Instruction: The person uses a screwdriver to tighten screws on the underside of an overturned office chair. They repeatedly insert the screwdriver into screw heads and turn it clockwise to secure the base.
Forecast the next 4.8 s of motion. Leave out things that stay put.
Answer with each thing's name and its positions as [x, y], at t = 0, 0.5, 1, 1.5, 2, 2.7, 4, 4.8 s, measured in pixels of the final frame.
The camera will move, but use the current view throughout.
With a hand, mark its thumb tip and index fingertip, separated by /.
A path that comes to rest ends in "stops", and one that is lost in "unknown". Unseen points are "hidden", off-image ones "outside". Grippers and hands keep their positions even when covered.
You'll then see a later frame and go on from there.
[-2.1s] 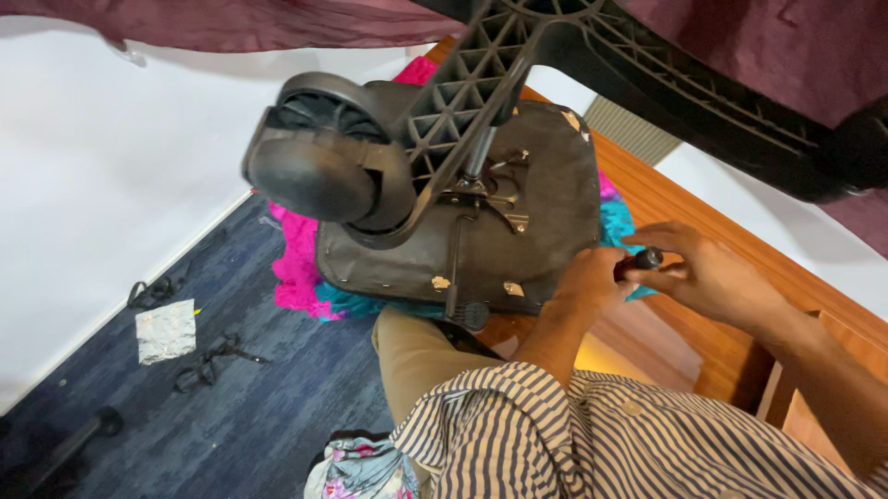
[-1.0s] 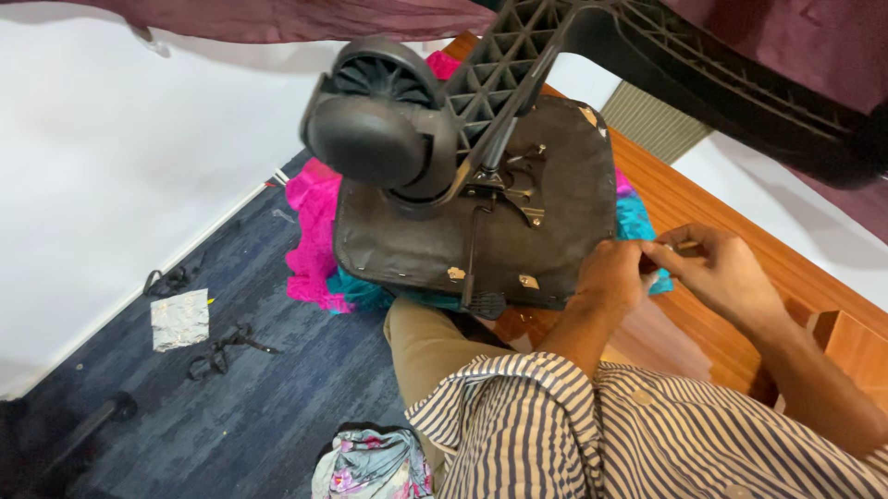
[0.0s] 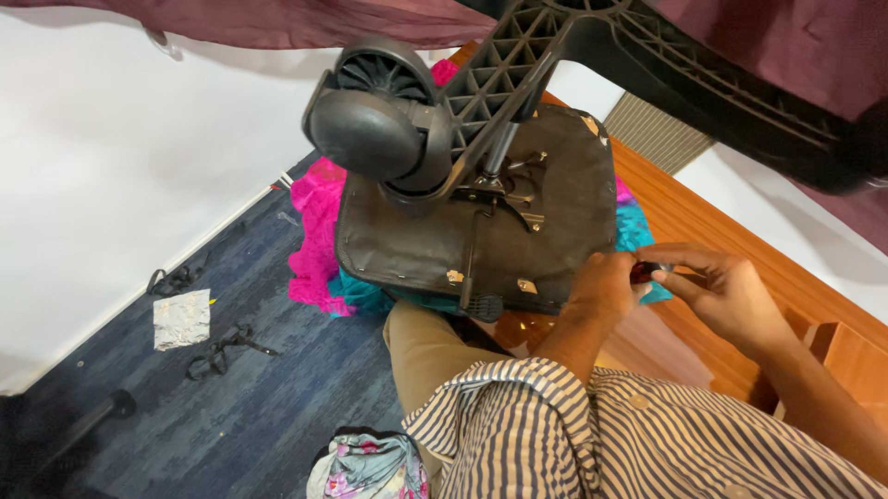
screwdriver with dark red handle: [641, 272] [639, 269] [639, 268] [638, 259] [646, 264] [634, 274] [643, 264] [665, 264]
left hand: [650, 286]/[642, 265] [647, 283]/[639, 268] [645, 286]/[632, 272] [636, 270]/[643, 249] [620, 276]/[630, 246] [630, 275]/[638, 251] [639, 281]/[640, 257] [669, 287]/[666, 258]

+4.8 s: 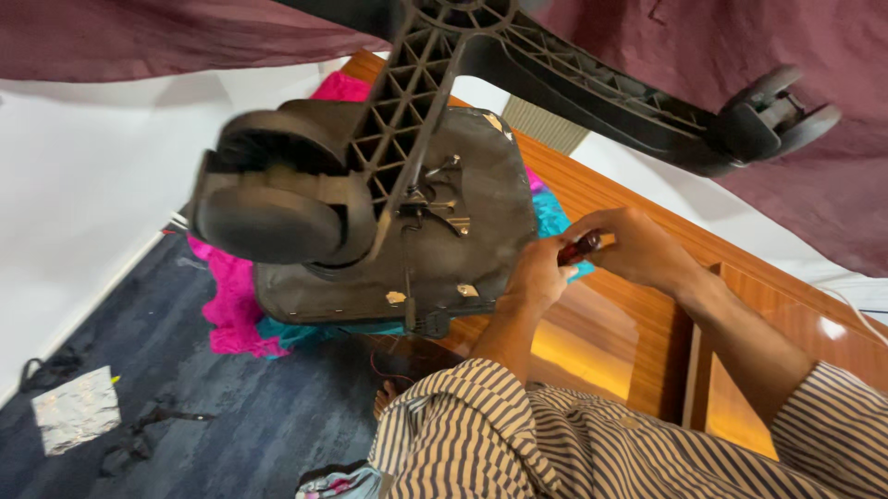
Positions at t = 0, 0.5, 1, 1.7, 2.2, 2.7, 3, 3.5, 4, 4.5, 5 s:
screwdriver with dark red handle: [574, 251] [557, 257] [545, 266] [544, 267] [547, 269] [541, 266] [541, 256] [539, 256] [545, 255] [552, 256] [556, 263]
left hand: [582, 269]/[576, 242] [568, 274]/[557, 253] [554, 280]/[536, 253] [561, 285]/[545, 260] [559, 283]/[545, 254] [555, 271]/[543, 245] [556, 268]/[545, 240] [552, 265]/[543, 238] [556, 269]/[541, 239] [555, 268]/[542, 216] [560, 275]/[543, 219]
right hand: [573, 255]/[561, 233] [560, 248]/[573, 229] [550, 263]/[551, 257] [552, 271]/[546, 258] [562, 279]/[534, 258] [550, 269]/[537, 254] [544, 249]/[536, 231] [536, 265]/[522, 245] [552, 246]/[570, 250] [547, 270]/[535, 238] [553, 276]/[543, 272]

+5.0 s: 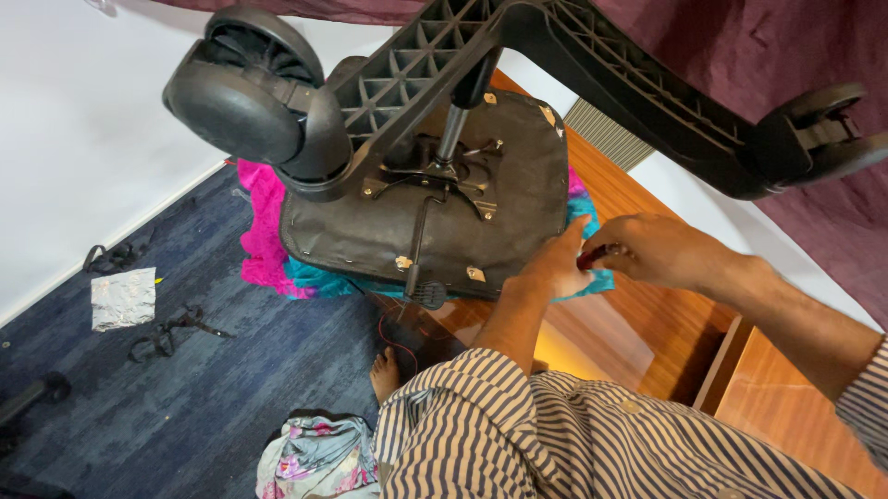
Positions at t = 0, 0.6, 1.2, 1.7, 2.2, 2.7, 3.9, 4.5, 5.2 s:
screwdriver with dark red handle: [590, 258] [578, 257] [583, 253] [517, 260] [516, 257] [508, 253] [510, 229] [505, 227] [511, 231]
left hand: [591, 274]/[585, 214] [590, 273]/[581, 244] [489, 272]/[480, 255] [481, 293]/[483, 278] [474, 289]/[475, 270] [486, 293]/[484, 271] [525, 249]/[516, 221] [522, 253]/[514, 216] [529, 256]/[517, 227]
right hand: [585, 264]/[575, 260] [578, 242]/[584, 259] [590, 250]/[594, 246] [521, 265]/[529, 252] [522, 262]/[532, 248] [516, 253]/[518, 239] [503, 239]/[489, 211] [507, 224]/[498, 211] [515, 227]/[513, 214]

